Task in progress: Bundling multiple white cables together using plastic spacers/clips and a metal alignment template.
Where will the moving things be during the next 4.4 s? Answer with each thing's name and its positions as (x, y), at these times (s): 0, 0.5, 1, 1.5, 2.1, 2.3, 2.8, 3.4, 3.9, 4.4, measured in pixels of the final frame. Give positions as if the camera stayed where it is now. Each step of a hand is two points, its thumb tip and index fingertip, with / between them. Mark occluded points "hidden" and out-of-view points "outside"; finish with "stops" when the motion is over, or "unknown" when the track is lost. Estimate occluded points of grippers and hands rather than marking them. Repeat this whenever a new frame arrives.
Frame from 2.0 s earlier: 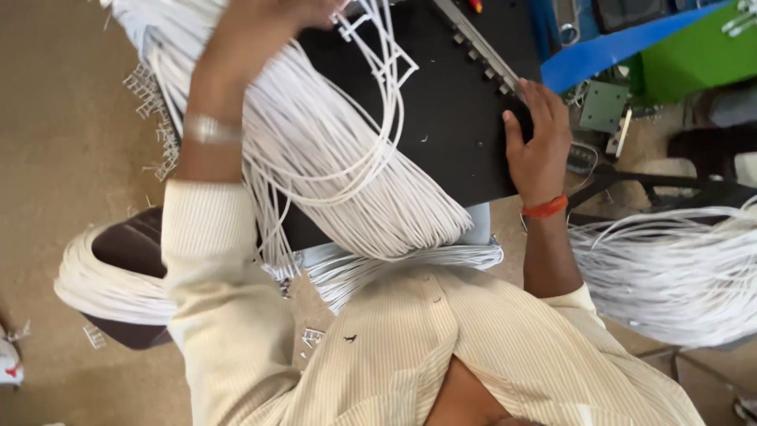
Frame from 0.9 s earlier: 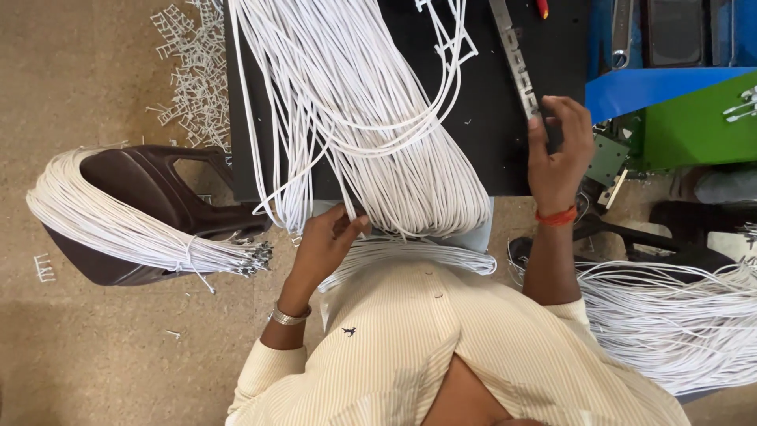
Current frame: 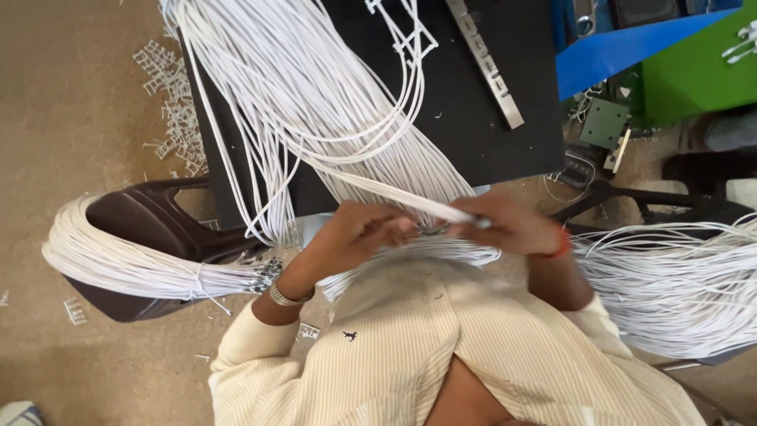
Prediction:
slotted metal template bar: (486, 62) (486, 62) (486, 62) (495, 57) (500, 56) (512, 81) (507, 60) (506, 64) (518, 85) (512, 75)
small bunch of white USB cables: (408, 201) (509, 132) (513, 170) (492, 175) (494, 181) (493, 176) (481, 174) (462, 175) (453, 161) (435, 173)
left hand: (395, 213)/(408, 204) (507, 155)/(499, 145) (497, 158)/(476, 160) outside (483, 16)/(485, 13) (527, 52)/(529, 34) (502, 19)/(498, 17) (504, 31)/(499, 31) (557, 39)/(565, 31) (502, 53)/(497, 53)
right hand: (453, 241)/(440, 226) (548, 132)/(549, 126) (597, 94)/(567, 93) (549, 106)/(520, 106) (552, 122)/(526, 110) (544, 122)/(530, 95) (560, 118)/(533, 97) (558, 117)/(528, 98) (554, 117)/(525, 100) (551, 116)/(521, 100)

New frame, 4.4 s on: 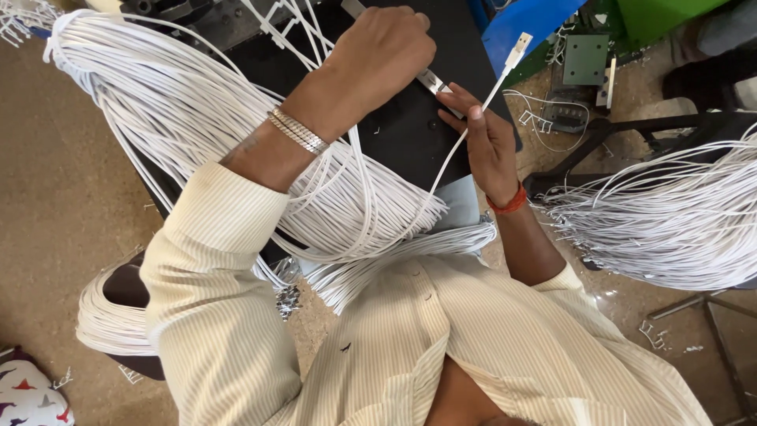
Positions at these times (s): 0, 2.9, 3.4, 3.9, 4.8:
slotted metal template bar: (426, 78) (413, 50) (413, 53) (413, 55) (406, 66)
small bunch of white USB cables: (390, 189) (389, 165) stops
right hand: (478, 108)/(447, 97) (455, 108)/(459, 91) (456, 111)/(459, 93) (455, 107)/(461, 93) (458, 190)/(466, 114)

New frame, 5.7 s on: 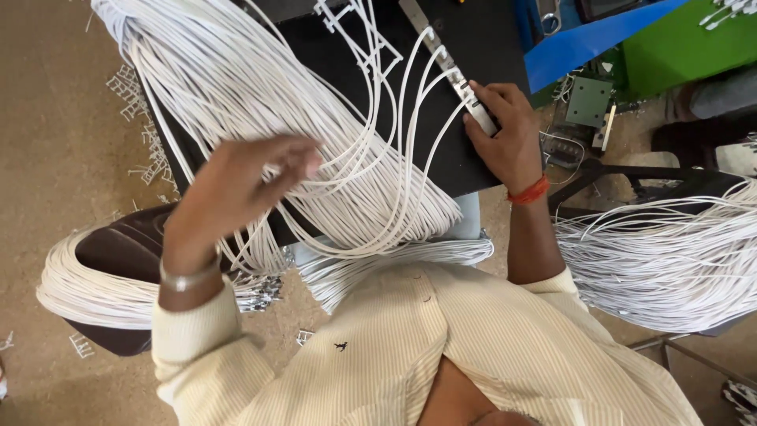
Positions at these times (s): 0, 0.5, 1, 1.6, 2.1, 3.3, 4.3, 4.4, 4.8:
left hand: (314, 167)/(321, 158) (365, 56)/(344, 74) (377, 58)/(322, 81) (379, 60)/(322, 85) (377, 57)/(330, 82) (381, 62)/(334, 88) stops
right hand: (468, 119)/(472, 83) (464, 120)/(472, 99) (463, 116)/(473, 90) stops

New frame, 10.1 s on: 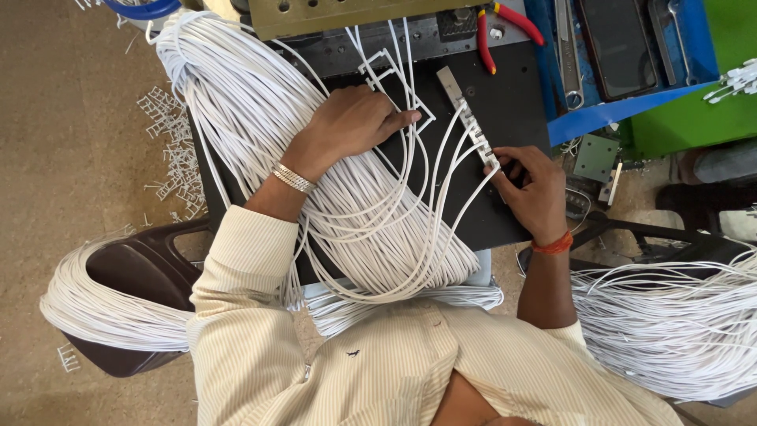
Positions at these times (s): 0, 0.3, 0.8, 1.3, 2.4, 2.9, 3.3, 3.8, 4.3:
slotted metal template bar: (468, 122) (469, 122) (470, 124) (473, 125) (476, 137) stops
slotted metal template bar: hidden hidden hidden hidden hidden hidden hidden (500, 37) (509, 109)
small bunch of white USB cables: (410, 162) (410, 162) (409, 148) (400, 156) (410, 154) (401, 147) (418, 151) (415, 173) (195, 328)
left hand: (416, 119)/(374, 135) (409, 92)/(376, 112) (394, 43)/(401, 41) (382, 40)/(400, 47) (384, 34)/(411, 51) (387, 31)/(406, 55) (390, 29)/(417, 54) (442, 107)/(441, 143) (143, 307)/(176, 309)
right hand: (486, 171)/(496, 152) (486, 170)/(495, 151) (487, 171)/(494, 151) (488, 170)/(497, 153) (498, 9)/(496, 5) unknown

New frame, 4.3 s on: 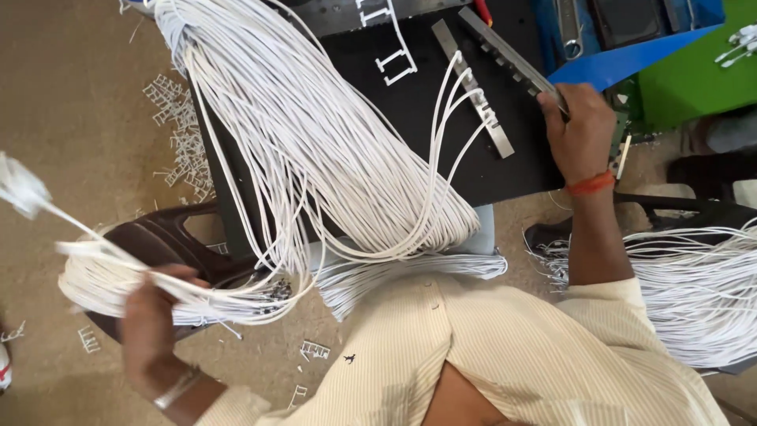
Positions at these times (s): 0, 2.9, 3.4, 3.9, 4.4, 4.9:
slotted metal template bar: (513, 63) hidden (480, 30) (499, 66) (479, 83) (480, 80)
small bunch of white USB cables: (438, 172) hidden (396, 124) stops
left hand: (142, 271)/(176, 275) outside unknown

